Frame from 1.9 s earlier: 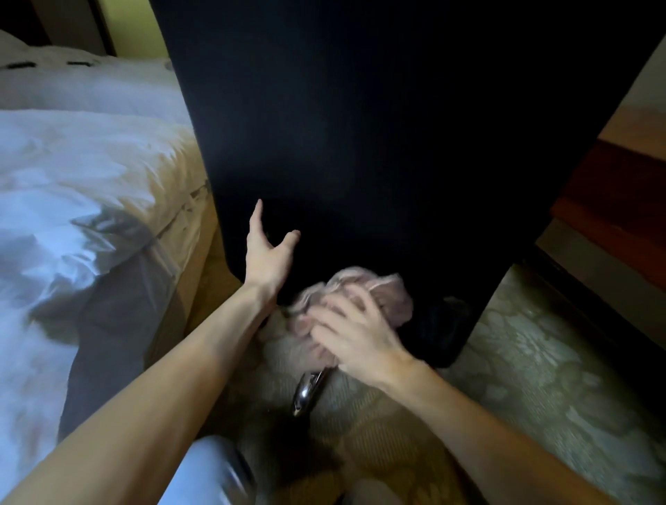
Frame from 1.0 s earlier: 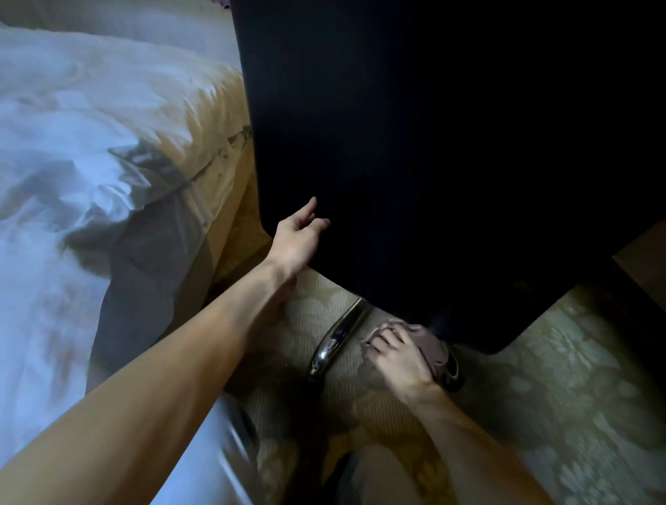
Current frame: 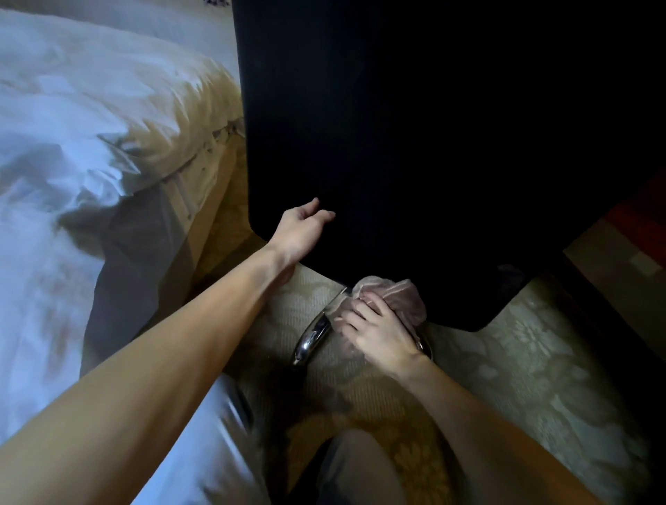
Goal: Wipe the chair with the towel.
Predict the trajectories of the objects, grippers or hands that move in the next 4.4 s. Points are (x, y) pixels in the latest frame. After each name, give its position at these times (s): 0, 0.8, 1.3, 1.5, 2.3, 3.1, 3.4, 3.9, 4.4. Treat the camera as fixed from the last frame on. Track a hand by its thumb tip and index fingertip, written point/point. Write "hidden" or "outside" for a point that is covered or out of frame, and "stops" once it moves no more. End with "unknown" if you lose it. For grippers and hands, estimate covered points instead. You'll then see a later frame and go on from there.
black swivel office chair: (427, 141) (420, 125) (421, 132) (416, 133) (415, 151) (414, 158) (403, 159) (402, 158) (393, 158)
pinkish-brown towel: (380, 307) (547, 187) (429, 288) (553, 215) (406, 320) (431, 310) (411, 342) (530, 256) (417, 342)
left hand: (331, 211)/(317, 197) (378, 194)/(346, 183) (374, 197)/(338, 182) (369, 197)/(334, 180) (373, 199)/(336, 182) (382, 222)/(345, 204) (390, 222)/(351, 206) (372, 215)/(338, 200) (372, 213)/(335, 198)
right hand: (357, 328)/(349, 318) (532, 241)/(531, 192) (422, 319)/(412, 294) (530, 249)/(533, 225) (402, 350)/(390, 323) (413, 349)/(411, 314) (401, 370)/(388, 345) (511, 272)/(519, 254) (410, 377)/(403, 342)

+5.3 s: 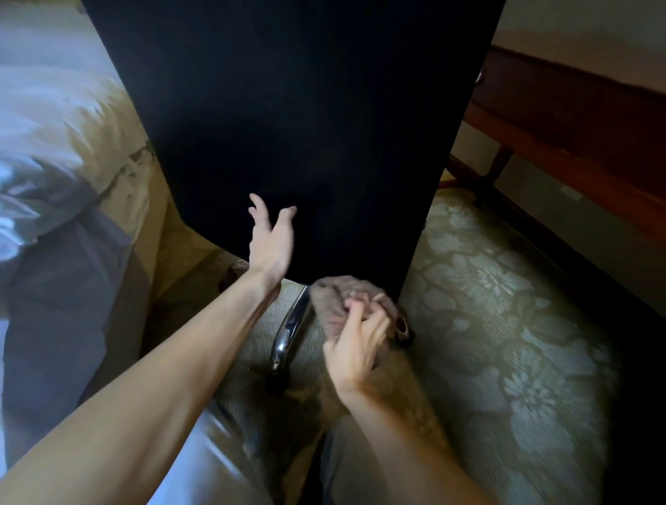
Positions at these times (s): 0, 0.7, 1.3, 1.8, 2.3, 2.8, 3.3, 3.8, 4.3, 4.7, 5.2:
black swivel office chair: (302, 130) (314, 139) (321, 129) (342, 95) (372, 15) (359, 121) (408, 76) (427, 81) (420, 99) (424, 89) (381, 153)
pinkish-brown towel: (350, 306) (313, 327) (319, 306) (378, 282) (343, 175) outside (261, 53) outside outside (309, 177) outside
left hand: (288, 203)/(252, 192) (282, 220)/(274, 205) (248, 206)/(237, 195) (182, 195)/(203, 191) (190, 155)/(190, 153) (159, 148)/(211, 163) (108, 99)/(195, 115) (111, 103)/(206, 117) (169, 115)/(261, 136) (176, 140)/(264, 160) (220, 127)/(293, 161)
right hand: (331, 347)/(345, 310) (322, 322)/(340, 294) (322, 295)/(326, 294) (375, 273)/(374, 273) (345, 153)/(368, 171) outside (240, 137)/(207, 52) outside outside (296, 226)/(271, 199) outside

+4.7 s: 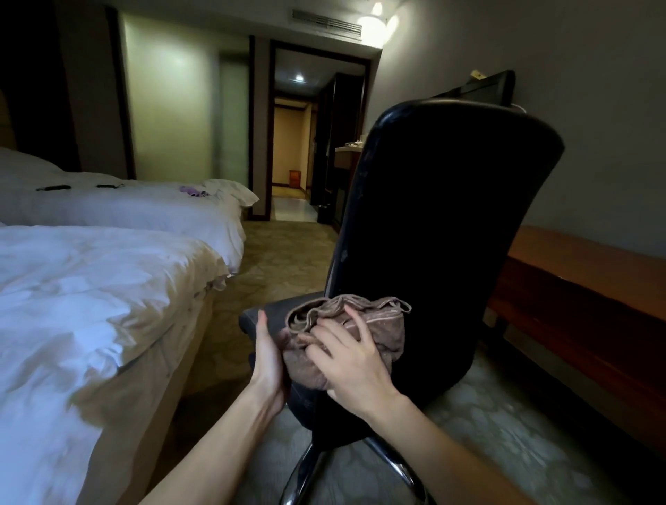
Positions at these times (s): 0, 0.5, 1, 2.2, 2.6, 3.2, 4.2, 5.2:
black swivel office chair: (416, 286) (390, 322) (409, 271) (383, 335) (393, 332) (388, 325) (395, 332) (391, 331)
pinkish-brown towel: (341, 335) (390, 201) (373, 321) (478, 224) (492, 214) (464, 269) (477, 220) (471, 275)
left hand: (263, 307)/(311, 320) (291, 302)/(330, 322) (305, 307)/(352, 336) (365, 404)/(362, 397) (383, 426)/(390, 394) (396, 418)/(402, 382) (386, 426)/(394, 385) (380, 432)/(384, 385)
right hand: (329, 370)/(314, 349) (371, 226)/(377, 201) (371, 345)/(356, 318) (464, 258)/(466, 212) (496, 235)/(502, 192) (443, 290)/(459, 247) (463, 242)/(473, 197) (478, 287)/(493, 258)

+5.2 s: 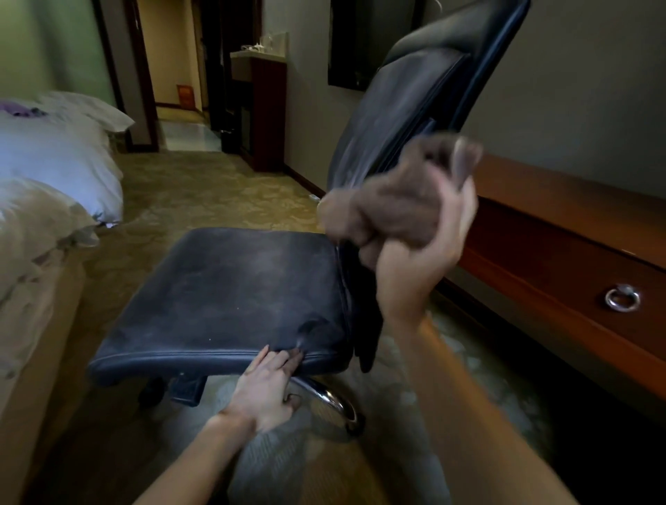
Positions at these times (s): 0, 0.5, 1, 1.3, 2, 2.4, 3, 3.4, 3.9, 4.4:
black swivel office chair: (307, 276) (304, 270) (293, 263) (304, 264) (286, 265) (309, 260) (303, 265) (290, 267) (287, 272) (283, 279)
pinkish-brown towel: (398, 200) (385, 174) (358, 257) (412, 124) (355, 234) (343, 314) (407, 178) (358, 282) (332, 324) (337, 334)
left hand: (302, 390)/(303, 338) (296, 388)/(301, 337) (306, 387)/(309, 335) (303, 405)/(306, 346) (294, 394)/(302, 341) (301, 393)/(304, 344) (293, 394)/(298, 338) (286, 402)/(296, 346) (278, 401)/(286, 347) (133, 414)/(140, 390)
right hand: (406, 216)/(426, 174) (380, 199)/(391, 139) (385, 266)/(377, 218) (440, 129)/(442, 47) (350, 254)/(359, 208) (355, 311)/(355, 286) (380, 219)/(380, 163) (333, 307)/(326, 265) (345, 330)/(337, 298) (352, 330)/(340, 302)

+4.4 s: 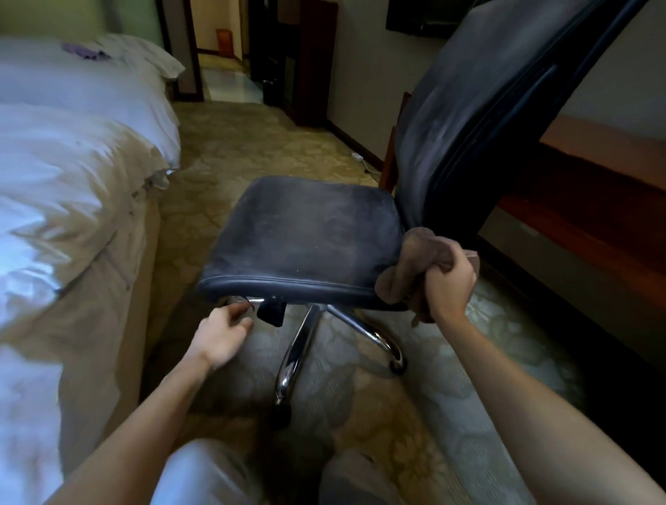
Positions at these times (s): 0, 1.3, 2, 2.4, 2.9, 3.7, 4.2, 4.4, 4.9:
black swivel office chair: (375, 219) (375, 228) (382, 254) (401, 253) (403, 249) (395, 250) (389, 248) (389, 247) (381, 245)
pinkish-brown towel: (421, 271) (400, 338) (406, 336) (412, 334) (430, 297) (412, 314) (438, 287) (425, 294) (340, 350)
left hand: (247, 319)/(247, 303) (246, 278)/(283, 285) (248, 267)/(269, 272) (237, 298)/(278, 292) (257, 297)/(292, 291) (252, 308)/(296, 300) (217, 325)/(265, 308) (225, 320)/(266, 312) (215, 339)/(254, 337)
right hand: (437, 269)/(427, 243) (402, 324)/(381, 329) (413, 319)/(417, 319) (416, 320)/(421, 316) (427, 288)/(441, 282) (429, 313)/(443, 299) (425, 287)/(441, 272) (410, 296)/(425, 278) (345, 341)/(345, 328)

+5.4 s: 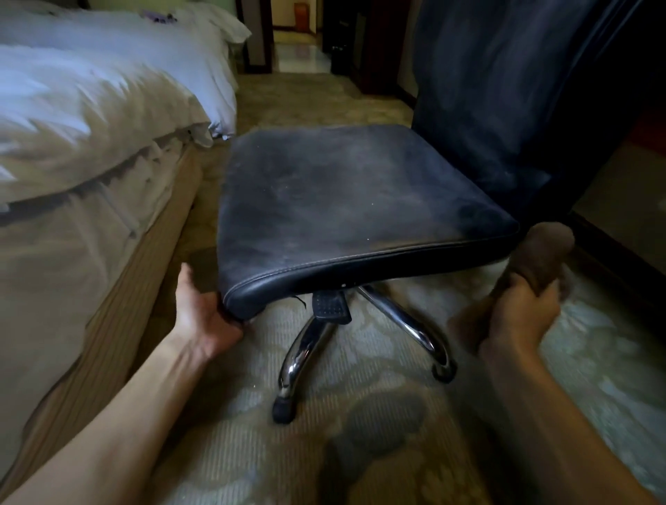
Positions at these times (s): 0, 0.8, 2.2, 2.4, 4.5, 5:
black swivel office chair: (395, 177) (391, 175) (363, 188) (364, 190) (366, 188) hidden
pinkish-brown towel: (520, 276) (415, 336) (508, 306) (511, 316) (481, 301) hidden
left hand: (188, 259)/(254, 272) (251, 295)/(309, 306) (250, 270)/(297, 258) (273, 270)/(315, 257) (223, 235)/(259, 236) unknown
right hand: (511, 272)/(530, 251) (458, 327)/(470, 296) (498, 313)/(497, 283) (491, 325)/(520, 293) (458, 302)/(488, 277) unknown

